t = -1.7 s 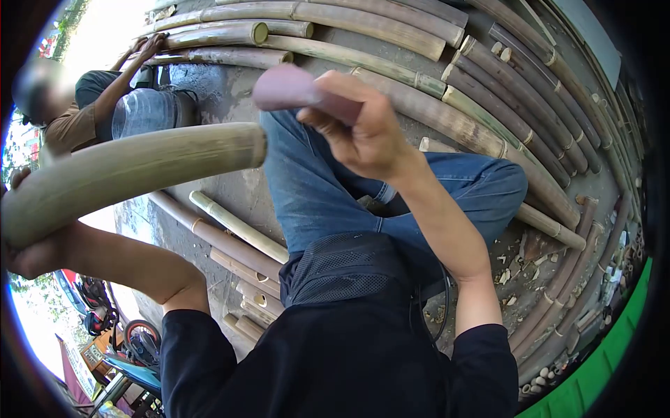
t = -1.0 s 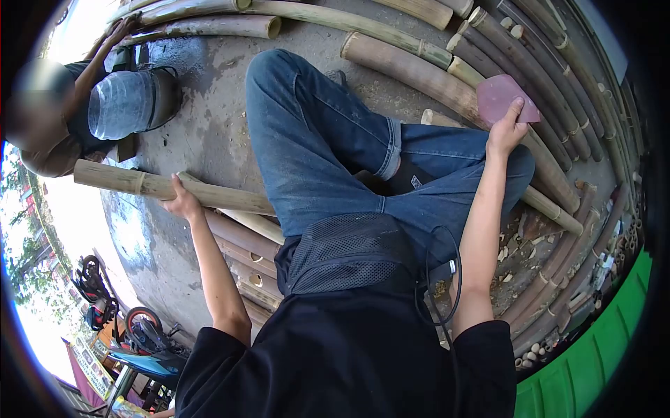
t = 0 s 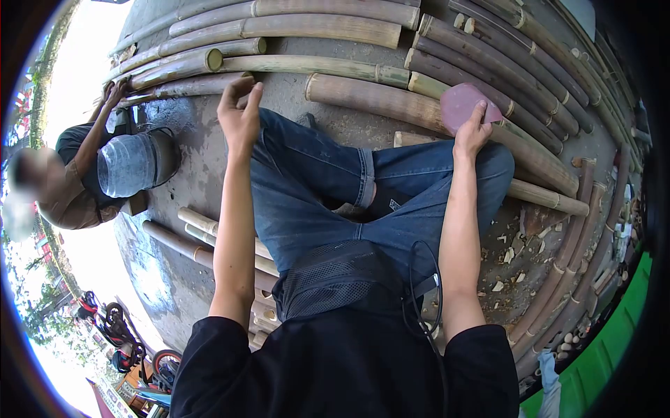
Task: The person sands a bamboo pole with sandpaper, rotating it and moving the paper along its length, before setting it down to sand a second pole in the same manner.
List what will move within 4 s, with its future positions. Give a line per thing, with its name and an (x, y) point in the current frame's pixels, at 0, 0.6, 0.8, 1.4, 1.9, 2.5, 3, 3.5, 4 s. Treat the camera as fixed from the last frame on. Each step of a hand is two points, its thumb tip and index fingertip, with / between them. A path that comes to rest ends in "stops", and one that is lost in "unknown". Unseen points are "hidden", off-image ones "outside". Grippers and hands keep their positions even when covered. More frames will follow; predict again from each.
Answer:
maroon sandpaper sheet: (467, 108) (467, 110) (469, 112) (477, 113) (481, 114) (478, 113) (472, 110) (449, 107) (437, 115)
dark green-brown bamboo pole: (496, 98) (496, 98) (496, 98) (496, 98) (496, 98) (506, 104) (609, 122) hidden outside
left hand: (259, 89)/(251, 83) (414, 89)/(401, 66) (434, 94)/(408, 74) (438, 87)/(406, 69) (426, 91)/(434, 79) (432, 54)/(411, 52) outside unknown
right hand: (484, 102)/(473, 99) (484, 104)/(475, 105) (488, 108)/(477, 108) (498, 113)/(483, 110) (503, 116)/(487, 111) (499, 113)/(484, 111) (496, 119)/(483, 101) (467, 103)/(456, 99) (445, 111)/(442, 107)

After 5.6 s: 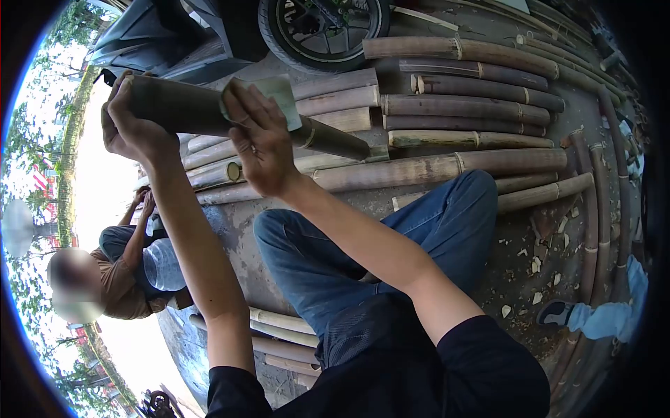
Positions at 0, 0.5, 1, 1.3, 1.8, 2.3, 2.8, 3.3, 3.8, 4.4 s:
maroon sandpaper sheet: (266, 102) (324, 121) (328, 126) (297, 117) (204, 99) (183, 85) (156, 66) (303, 111) (366, 143) (184, 96)
dark green-brown bamboo pole: (256, 119) (239, 131) (225, 138) (206, 147) (262, 134) (230, 128) (271, 117) (247, 119) (265, 108) (302, 130)
left hand: (123, 93)/(130, 76) (119, 99)/(123, 84) (114, 106)/(122, 89) (118, 102)/(122, 87) (120, 95)/(128, 78) (114, 117)/(130, 98) (97, 108)/(132, 52) (113, 83)/(123, 40) (126, 71)/(147, 30) (101, 130)/(105, 81)
right hand: (239, 132)/(233, 95) (311, 128)/(305, 109) (317, 133)/(312, 113) (353, 148)/(352, 130) (183, 162)/(176, 88) (341, 167)/(351, 129) (165, 147)/(129, 41) (284, 150)/(286, 99) (339, 165)/(348, 127) (195, 181)/(145, 83)

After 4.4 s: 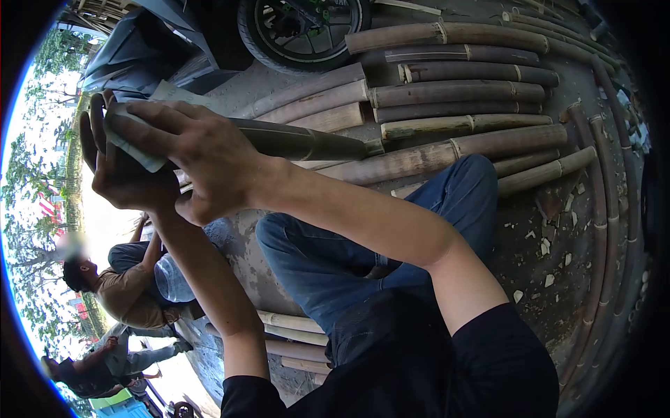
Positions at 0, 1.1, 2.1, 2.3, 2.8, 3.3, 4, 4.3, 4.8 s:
maroon sandpaper sheet: (159, 120) (283, 123) (265, 131) (325, 131) (291, 99) (126, 112) (318, 125) (371, 145) (267, 95)
dark green-brown bamboo pole: (262, 139) (220, 139) (203, 136) (214, 127) (220, 106) (264, 144) (222, 129) (223, 131) (222, 117)
left hand: (92, 160)/(92, 114) (105, 146)/(109, 100) (102, 151)/(101, 113) (104, 131)/(108, 96) (107, 102)/(114, 74) (107, 87)/(111, 65) (104, 134)/(109, 109) (104, 136)/(110, 104) (103, 112)/(115, 79)
right hand: (182, 196)/(121, 116) (278, 166)/(277, 112) (275, 171)/(240, 126) (323, 165)/(315, 120) (275, 158)/(275, 91) (155, 131)/(88, 76) (299, 163)/(300, 115) (353, 163)/(353, 129) (256, 156)/(240, 91)

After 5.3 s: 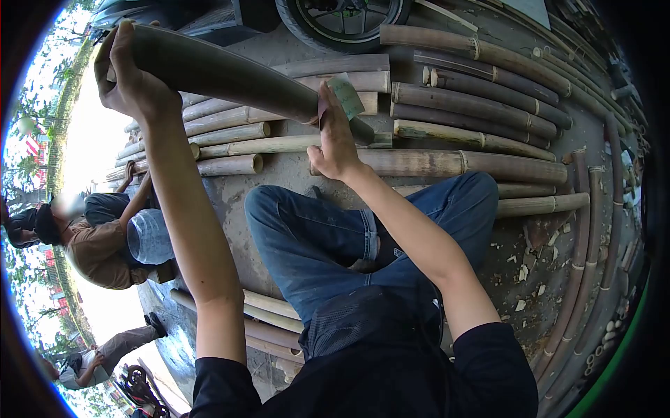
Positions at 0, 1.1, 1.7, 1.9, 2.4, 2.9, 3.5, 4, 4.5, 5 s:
maroon sandpaper sheet: (343, 98) (265, 59) (378, 130) (382, 130) (198, 25) (318, 92) (385, 139) (379, 191) (296, 175) (215, 217)
dark green-brown bamboo pole: (256, 86) (274, 98) (266, 100) (270, 97) (284, 99) (264, 107) (263, 108) (260, 103) (261, 94) (279, 91)
left hand: (124, 31)/(124, 29) (97, 61)/(106, 41) (97, 76)/(107, 42) (100, 69)/(115, 30) (98, 73)/(109, 32) (94, 97)/(91, 57) (89, 109)/(109, 59) (97, 93)/(113, 52) (104, 68)/(119, 41) (112, 45)/(119, 10)
right hand: (316, 142)/(325, 87) (238, 128)/(223, 62) (350, 153)/(365, 116) (352, 147)/(360, 117) (168, 124)/(159, 20) (289, 148)/(289, 86) (361, 149)/(371, 124) (386, 167)/(393, 130) (314, 151)/(339, 102) (172, 134)/(156, 12)

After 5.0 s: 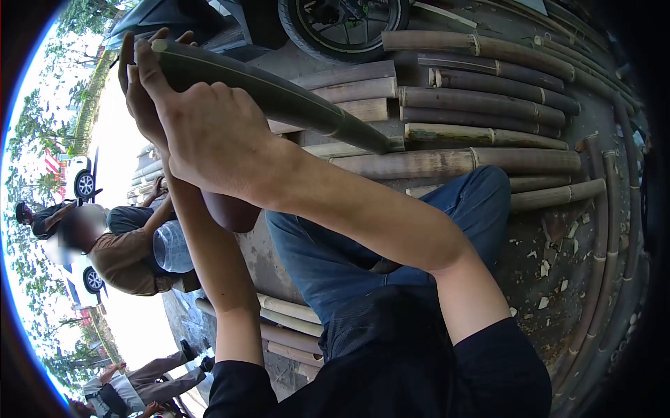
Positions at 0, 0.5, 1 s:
maroon sandpaper sheet: (230, 209) (344, 195) (408, 158)
dark green-brown bamboo pole: (283, 101) (272, 111) (281, 109)
left hand: (137, 70)/(138, 40) (129, 103)/(123, 80) (133, 86)/(133, 64)
right hand: (193, 141)/(171, 43) (351, 157)/(341, 121) (418, 132)/(411, 135)

